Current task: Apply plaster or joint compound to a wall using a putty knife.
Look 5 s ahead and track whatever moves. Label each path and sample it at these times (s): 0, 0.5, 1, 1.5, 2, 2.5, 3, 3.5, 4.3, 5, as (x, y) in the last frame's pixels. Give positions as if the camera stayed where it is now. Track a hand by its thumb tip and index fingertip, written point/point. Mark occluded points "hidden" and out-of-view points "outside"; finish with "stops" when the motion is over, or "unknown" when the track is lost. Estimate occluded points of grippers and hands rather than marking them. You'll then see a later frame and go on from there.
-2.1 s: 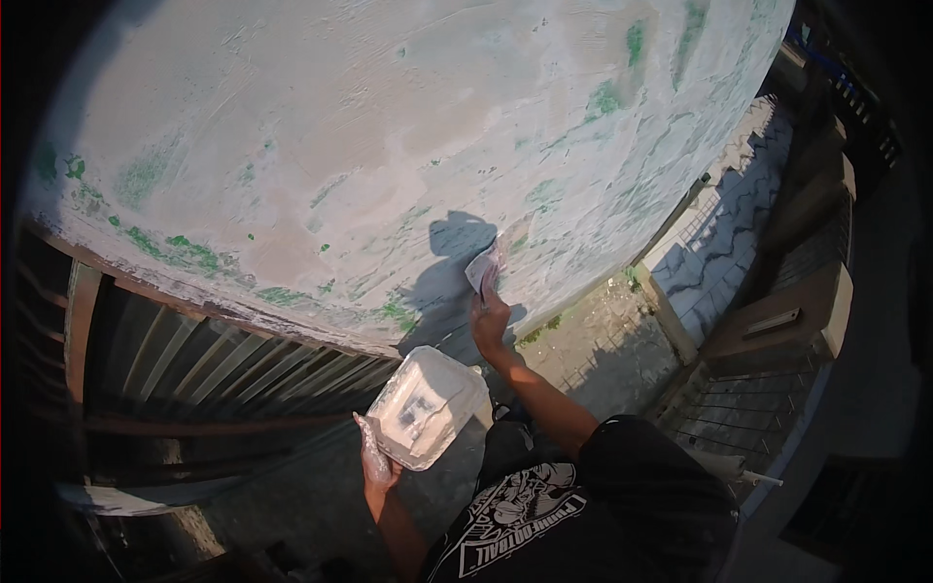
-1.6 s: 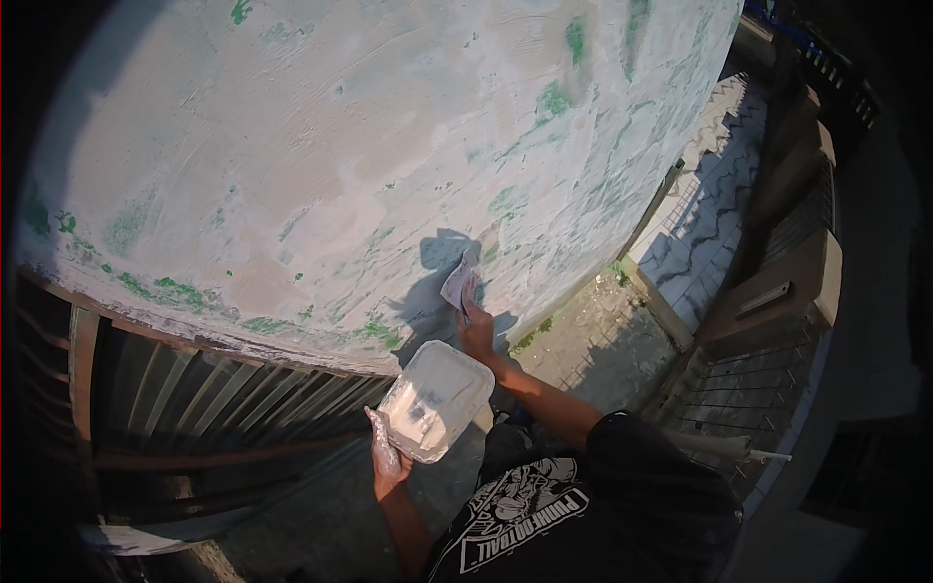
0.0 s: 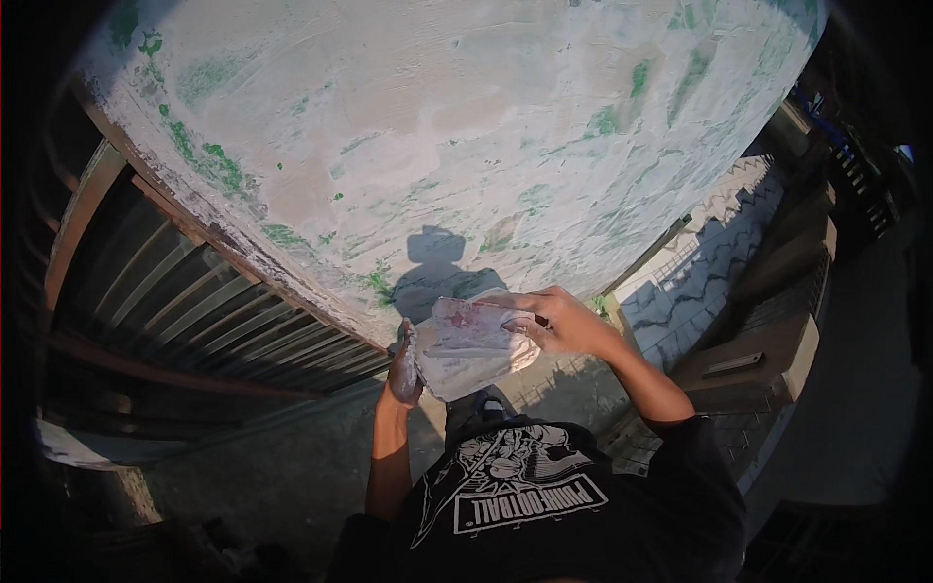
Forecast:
clear plastic plaster tub: (469, 357) (462, 335) (421, 345) (416, 335) (408, 343) (408, 352) (406, 364) (404, 373) (418, 370) (461, 351)
pink plastic putty scraper: (478, 329) (532, 271) (523, 219) (529, 211) (537, 207) (539, 219) (509, 242) (505, 262) (500, 262) (459, 333)
left hand: (406, 323)/(442, 322) (397, 323)/(429, 321) (356, 339)/(387, 334) (356, 324)/(384, 324) (347, 328)/(375, 326) (349, 335)/(378, 334) (346, 346)/(376, 347) (344, 354)/(376, 353) (364, 350)/(394, 351) (404, 317)/(441, 324)
right hand: (524, 323)/(488, 295) (543, 288)/(541, 259) (514, 245)/(530, 223) (517, 244)/(537, 217) (520, 241)/(545, 217) (518, 255)/(538, 233) (489, 274)/(509, 253) (487, 287)/(504, 268) (491, 285)/(508, 263) (502, 354)/(467, 332)

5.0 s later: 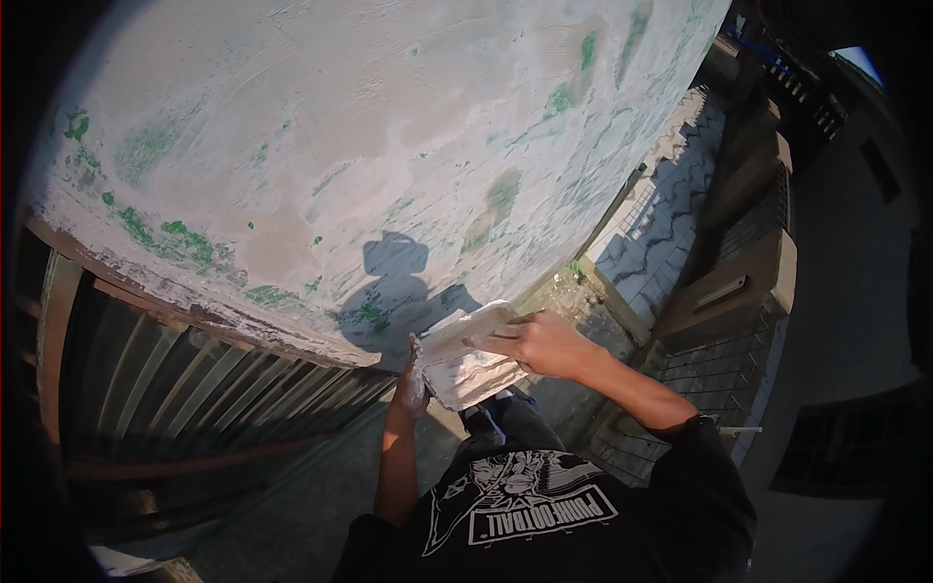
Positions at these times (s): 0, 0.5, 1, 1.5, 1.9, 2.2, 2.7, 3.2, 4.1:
clear plastic plaster tub: (471, 356) (465, 362) (456, 368) (449, 372) (443, 376) (437, 378) (431, 379) (440, 344) (434, 360)
pink plastic putty scraper: (469, 341) (465, 387) (455, 398) (437, 390) (433, 411) (432, 413) (429, 357) (517, 296) (476, 261)
left hand: (407, 339)/(443, 335) (398, 350)/(432, 345) (386, 356)/(422, 350) unknown
right hand: (517, 349)/(478, 338) (512, 365)/(470, 364) (507, 372)/(458, 375) (487, 382)/(442, 378) (480, 391)/(429, 395) (483, 390)/(429, 396) (465, 358)/(447, 339) (528, 307)/(525, 285) (477, 284)/(484, 262)

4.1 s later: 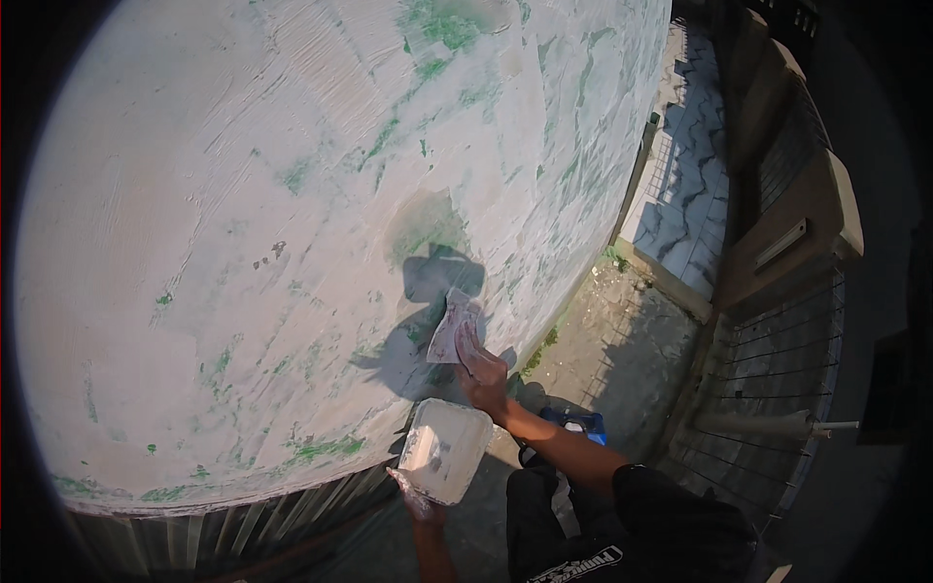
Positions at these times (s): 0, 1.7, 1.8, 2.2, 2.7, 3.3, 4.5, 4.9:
clear plastic plaster tub: (443, 452) hidden hidden hidden (439, 464) (435, 489) (441, 501) (441, 497)
pink plastic putty scraper: (455, 328) (473, 311) (483, 309) (460, 342) (423, 496) (422, 512) stops
right hand: (467, 357)/(464, 329) (486, 335)/(486, 314) (490, 336)/(490, 316) (467, 369)/(465, 348) (460, 487)/(420, 493) (455, 513)/(433, 512) (455, 518)/(436, 520) (454, 512)/(433, 512)

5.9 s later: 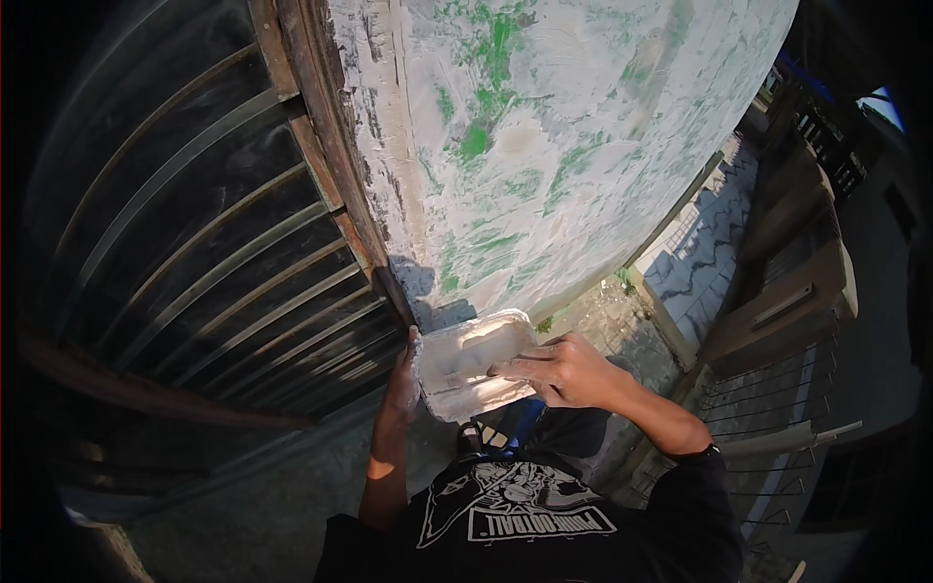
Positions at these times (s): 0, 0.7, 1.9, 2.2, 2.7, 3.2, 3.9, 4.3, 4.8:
clear plastic plaster tub: (475, 366) (460, 350) (471, 290) (470, 293) (463, 321) (516, 305) (505, 329) (486, 337) (493, 327)
pink plastic putty scraper: (472, 380) (507, 269) (523, 182) (524, 191) (515, 222) (588, 207) (552, 170) (590, 179) (562, 196)
left hand: (410, 332)/(447, 335) (382, 321)/(429, 321) (386, 264)/(426, 261) (383, 268)/(423, 266) (375, 286)/(417, 291) (439, 277)/(475, 278) (431, 318)/(445, 309) (414, 316)/(433, 310) (427, 303)/(450, 306)
right hand: (531, 382)/(494, 371) (537, 287)/(529, 264) (550, 206)/(552, 188) (551, 211)/(555, 197) (546, 245)/(538, 224) (603, 229)/(596, 213) (556, 215)/(566, 180) (577, 210)/(597, 180) (579, 235)/(575, 211)

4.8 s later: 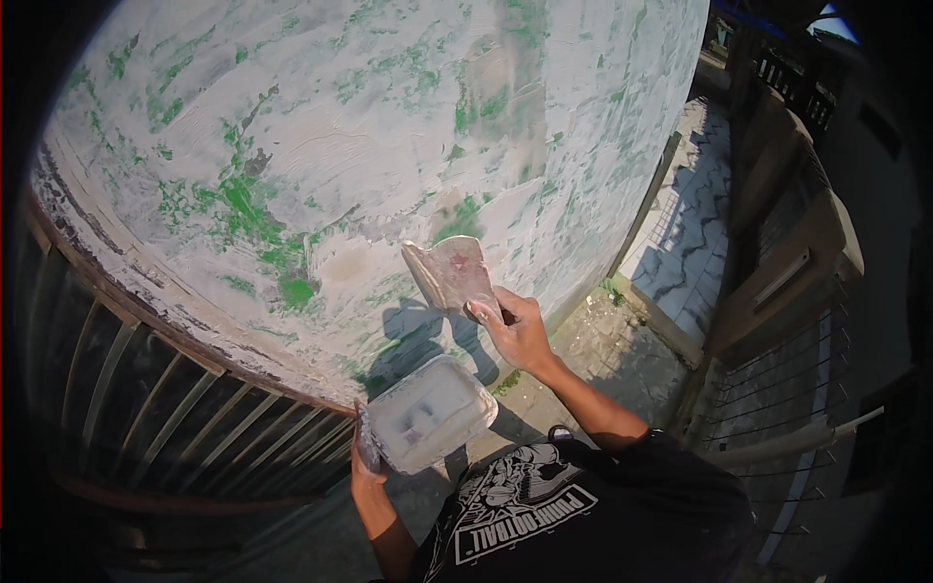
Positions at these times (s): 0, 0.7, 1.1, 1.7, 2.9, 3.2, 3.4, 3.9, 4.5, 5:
clear plastic plaster tub: (427, 414) (429, 404) (441, 400) (461, 398) (464, 396) (462, 385) (454, 378) (418, 416) (416, 436) (421, 435)
pink plastic putty scraper: (453, 277) (435, 432) (438, 424) (460, 418) (464, 338) (494, 302) (511, 266) (433, 249) (430, 265) (433, 207)
left hand: (354, 407)/(385, 399) (362, 407)/(393, 394) (375, 401)/(407, 390) (392, 394)/(426, 387) (393, 388)/(424, 379) (390, 383)/(421, 371) (384, 383)/(414, 369) (351, 426)/(377, 412) (347, 439)/(376, 427) (351, 436)/(378, 424)
right hand: (481, 316)/(472, 290) (483, 415)/(428, 411) (493, 409)/(440, 405) (517, 396)/(465, 398) (501, 356)/(483, 335) (514, 318)/(503, 291) (523, 291)/(516, 265) (443, 295)/(443, 257) (436, 305)/(442, 269) (431, 261)/(442, 216)

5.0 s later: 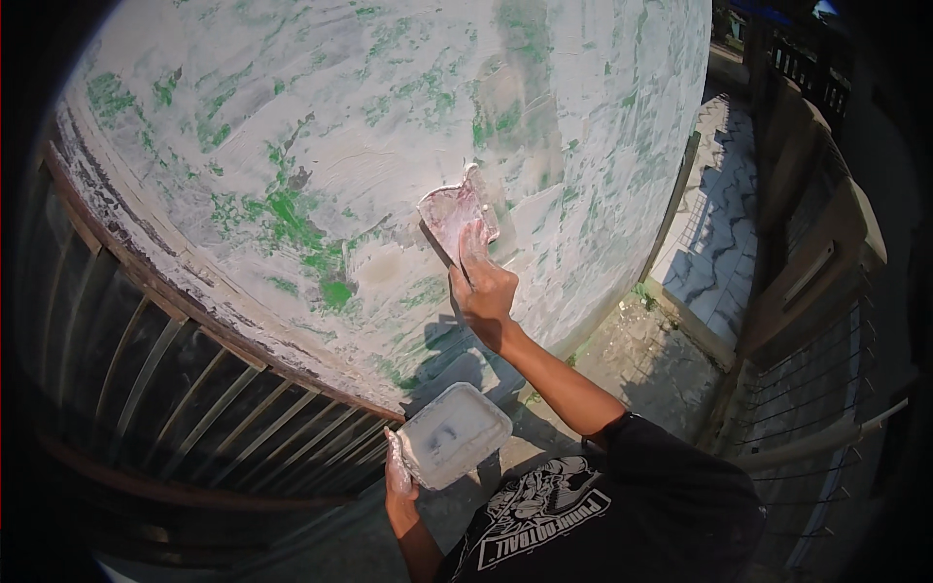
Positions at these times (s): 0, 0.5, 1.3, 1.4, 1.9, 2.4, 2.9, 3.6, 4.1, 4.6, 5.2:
clear plastic plaster tub: (452, 434) (465, 430) (476, 425) (473, 428) (436, 453) (455, 452) (460, 461) (481, 459) (473, 471) (415, 460) (391, 459)
pink plastic putty scraper: (458, 216) (522, 241) (479, 306) (501, 295) (483, 330) (431, 453) (437, 483) (464, 490) (467, 433) (429, 313) (359, 291)
left hand: (384, 435)/(411, 424) (396, 434)/(417, 425) (401, 422)/(429, 409) (397, 424)/(427, 412) (367, 442)/(398, 433) (392, 426)/(424, 422) (400, 439)/(428, 435) (414, 452)/(451, 445) (413, 472)/(438, 467) (351, 466)/(385, 450) (333, 455)/(366, 447)
right hand: (458, 266)/(466, 224) (518, 282)/(525, 249) (486, 342)/(485, 314) (500, 332)/(504, 304) (485, 367)/(489, 340) (477, 470)/(440, 451) (490, 492)/(452, 475) (524, 482)/(481, 473) (502, 445)/(485, 422) (438, 354)/(449, 321) (368, 345)/(359, 308)

